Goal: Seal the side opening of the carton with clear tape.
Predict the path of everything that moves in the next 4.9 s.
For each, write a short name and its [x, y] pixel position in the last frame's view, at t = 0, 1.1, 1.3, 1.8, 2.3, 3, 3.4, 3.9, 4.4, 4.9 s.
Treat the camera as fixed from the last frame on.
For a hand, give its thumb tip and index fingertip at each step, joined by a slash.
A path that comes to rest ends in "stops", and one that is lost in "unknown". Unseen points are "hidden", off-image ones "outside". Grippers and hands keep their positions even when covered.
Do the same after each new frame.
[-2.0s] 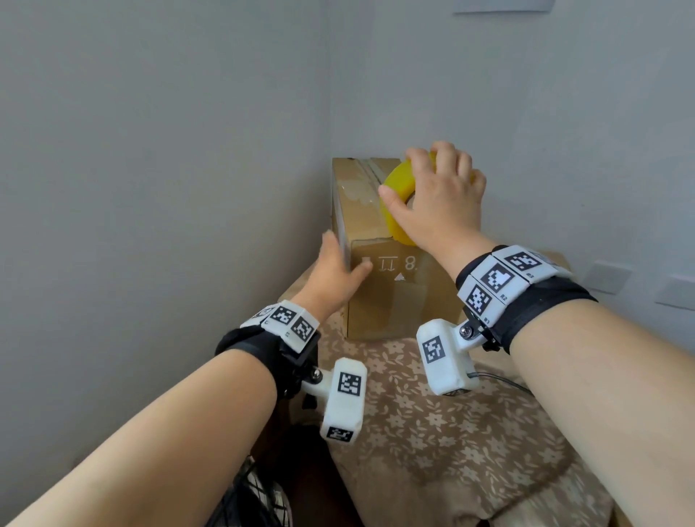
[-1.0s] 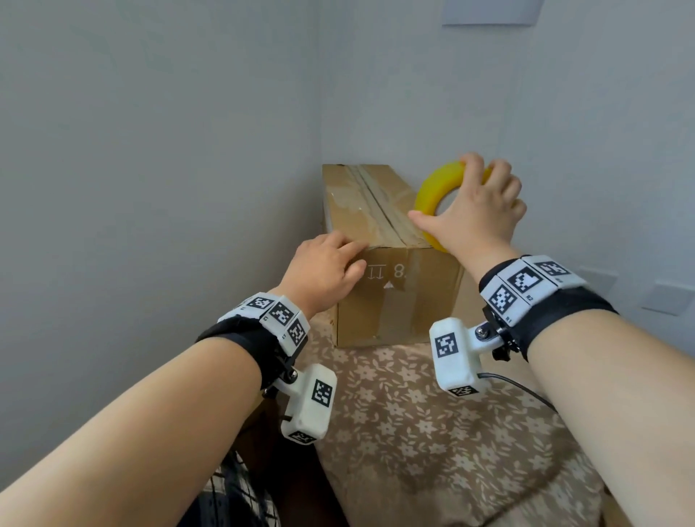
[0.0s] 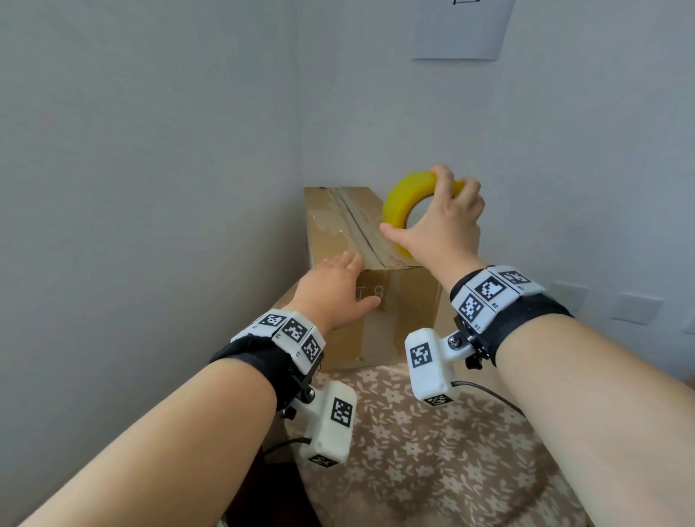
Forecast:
yellowish roll of clear tape: [421, 212] [450, 226] [457, 211] [485, 244] [482, 275] [486, 292] [472, 304] [476, 298] stops
left hand: [379, 293]/[364, 248] [413, 293]/[402, 251] [410, 290]/[399, 242] [416, 290]/[409, 249] [417, 294]/[414, 252] [438, 295]/[432, 252] [433, 293]/[426, 251] [328, 270]/[334, 261] [327, 278]/[334, 265] [328, 287]/[333, 264]
right hand: [384, 227]/[435, 173] [413, 225]/[476, 187] [420, 223]/[477, 174] [450, 251]/[501, 209] [449, 263]/[502, 243] [466, 270]/[502, 258] [465, 261]/[477, 240] [382, 274]/[388, 254] [349, 281]/[343, 278] [349, 269]/[352, 273]

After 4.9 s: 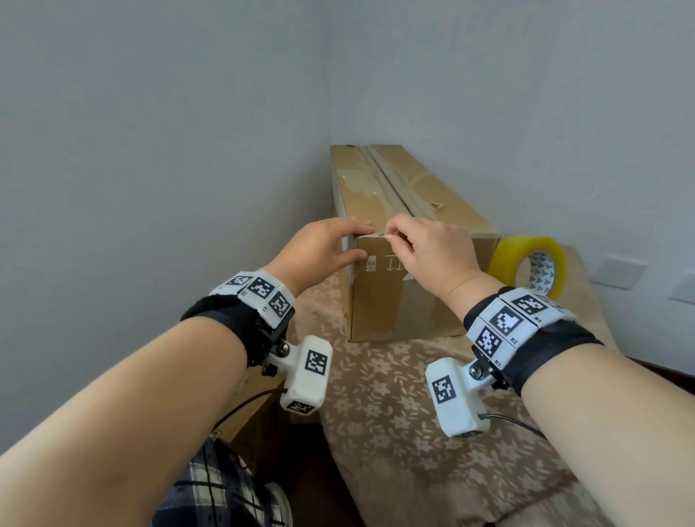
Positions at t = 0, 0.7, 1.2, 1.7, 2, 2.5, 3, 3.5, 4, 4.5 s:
yellowish roll of clear tape: [529, 269] [529, 269] [529, 269] [529, 269] [529, 269] [529, 269] [529, 269] [519, 279] [541, 270] [555, 251]
brown cardboard carton: [407, 243] [405, 243] [408, 242] [405, 243] [405, 242] [406, 245] [417, 241] [419, 245] [420, 239] [420, 239]
left hand: [365, 252]/[371, 227] [371, 241]/[374, 222] [368, 244]/[379, 225] [360, 249]/[371, 249] [389, 232]/[394, 226] [404, 226]/[385, 235] [451, 210]/[426, 216] [451, 241]/[429, 228] [471, 234]/[473, 215] [470, 233]/[471, 213]
right hand: [390, 233]/[393, 237] [391, 236]/[393, 242] [390, 236]/[386, 238] [391, 253]/[385, 243] [396, 255]/[385, 245] [402, 234]/[407, 235] [466, 215]/[469, 202] [518, 240]/[498, 236] [551, 247]/[528, 214] [577, 227]/[536, 203]

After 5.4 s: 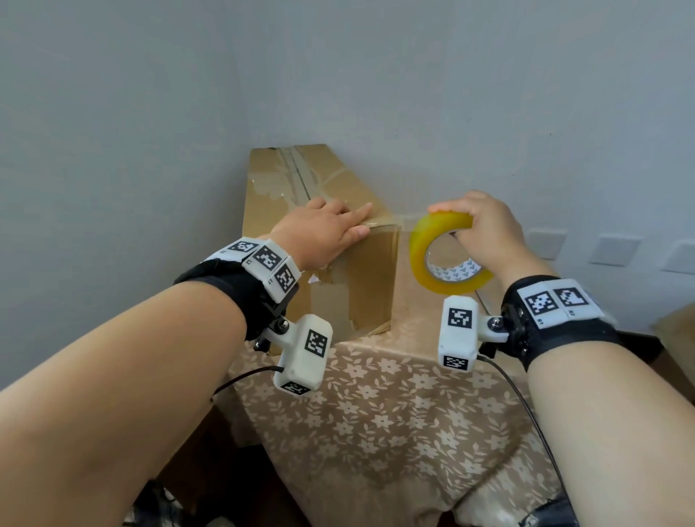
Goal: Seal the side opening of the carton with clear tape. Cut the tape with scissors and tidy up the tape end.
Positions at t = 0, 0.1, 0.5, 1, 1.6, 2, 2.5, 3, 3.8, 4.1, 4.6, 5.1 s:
yellowish roll of clear tape: [451, 253] [446, 259] [436, 277] [435, 279] [413, 294] [403, 317] [395, 322] [389, 317] [394, 316] [388, 323] stops
black-handled scissors: [481, 302] [481, 302] [481, 302] [481, 302] [481, 302] [481, 302] [481, 302] [481, 302] [435, 278] [468, 291] [439, 289] [456, 294]
brown cardboard carton: [320, 239] [321, 239] [322, 235] [321, 236] [290, 240] stops
left hand: [364, 227]/[370, 201] [366, 229]/[378, 199] [395, 219]/[379, 222] [398, 230]/[403, 209] [359, 244]/[370, 233] [360, 240]/[370, 230] [359, 250]/[370, 244] [357, 262]/[377, 253] [399, 302]/[366, 278] [397, 307]/[369, 279] [401, 308]/[367, 285] [398, 308]/[369, 287]
right hand: [451, 227]/[424, 209] [451, 235]/[424, 214] [443, 253]/[410, 229] [437, 253]/[408, 227] [391, 259]/[391, 253] [380, 281]/[370, 268] [373, 274]/[369, 284] [460, 294]/[457, 287] [431, 299]/[434, 272] [442, 309]/[460, 291] [417, 310]/[458, 289] [437, 316]/[455, 295]

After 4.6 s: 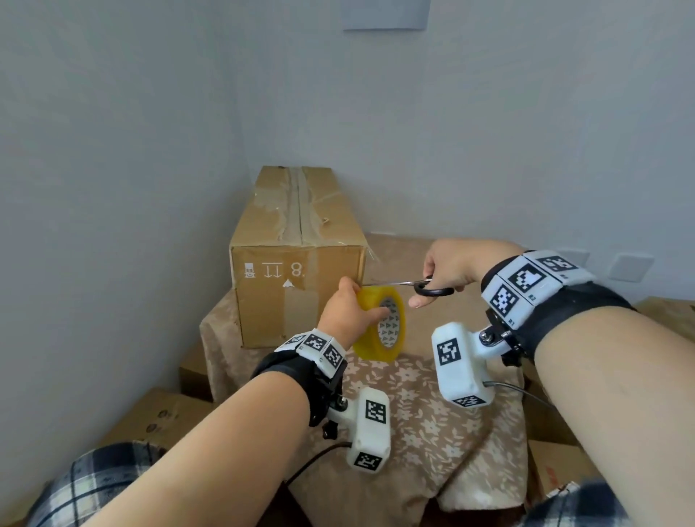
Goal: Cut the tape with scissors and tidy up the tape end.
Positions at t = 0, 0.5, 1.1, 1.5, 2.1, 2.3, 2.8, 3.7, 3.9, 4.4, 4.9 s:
yellowish roll of clear tape: [380, 323] [379, 325] [384, 337] [382, 336] [379, 334] [381, 336] [376, 365] [400, 333] [400, 336] [409, 332] [443, 322]
black-handled scissors: [418, 286] [430, 289] [432, 291] [430, 295] [426, 290] [424, 293] [427, 295] [451, 330] stops
left hand: [388, 307]/[359, 290] [386, 308]/[362, 291] [386, 330]/[357, 312] [385, 305]/[369, 304] [370, 296]/[380, 311] [369, 296]/[375, 307] [373, 328]/[378, 338] [413, 291]/[415, 312] [417, 292]/[412, 314] [437, 322]/[416, 299] [452, 302]/[438, 285]
right hand: [402, 306]/[434, 290] [417, 311]/[431, 295] [416, 312]/[431, 299] [415, 316]/[428, 303] [413, 307]/[423, 296] [406, 308]/[425, 298] [413, 314]/[423, 298] [427, 318]/[412, 298] [420, 305]/[421, 303] [429, 303]/[430, 312] [441, 281]/[442, 291]

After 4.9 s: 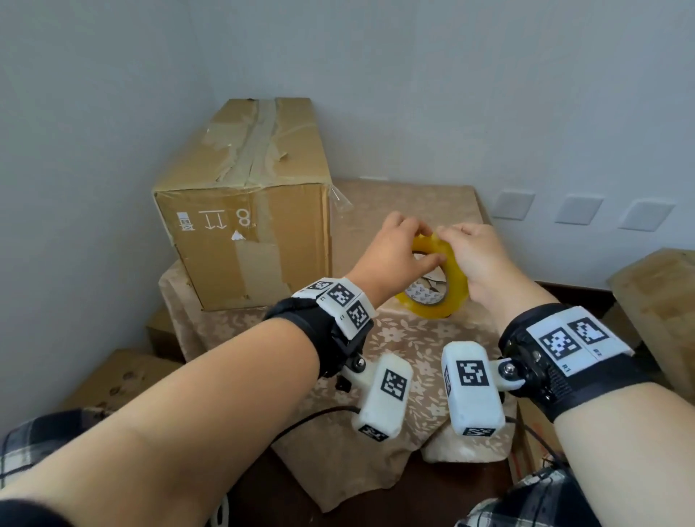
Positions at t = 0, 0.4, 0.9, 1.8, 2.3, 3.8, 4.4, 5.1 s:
yellowish roll of clear tape: [432, 278] [428, 282] [430, 273] [446, 254] [452, 241] [418, 238] stops
left hand: [444, 255]/[429, 234] [427, 236]/[425, 237] [410, 227]/[411, 236] [429, 223]/[435, 231] [431, 210]/[434, 222] [321, 192]/[325, 178] stops
right hand: [433, 229]/[433, 241] [429, 222]/[423, 236] [414, 255]/[413, 232] [441, 227]/[435, 232] [437, 228]/[469, 197] [312, 203]/[332, 193] [346, 198]/[340, 225] [380, 219]/[385, 224]

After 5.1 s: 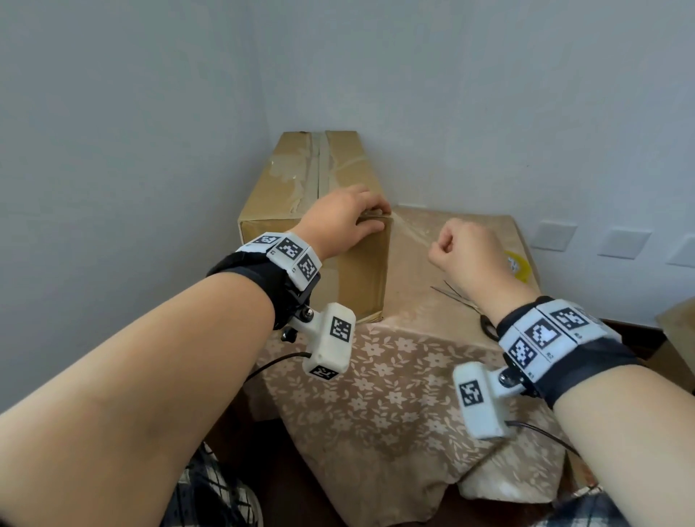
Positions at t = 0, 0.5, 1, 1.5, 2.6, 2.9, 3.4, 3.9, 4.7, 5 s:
left hand: [382, 222]/[386, 208] [380, 221]/[385, 209] [380, 221]/[382, 207] [380, 221]/[380, 208] [380, 221]/[384, 207] [380, 221]/[384, 206] [380, 220]/[383, 207] [373, 228]/[375, 203] [360, 232]/[365, 201] [317, 223]/[312, 198]
right hand: [437, 248]/[442, 253] [465, 256]/[465, 261] [387, 259]/[391, 215] [424, 214]/[440, 194] [389, 252]/[384, 258] [399, 253]/[400, 260] [386, 274]/[382, 274] [387, 233]/[384, 229] [364, 243]/[369, 207] [362, 239]/[367, 209]

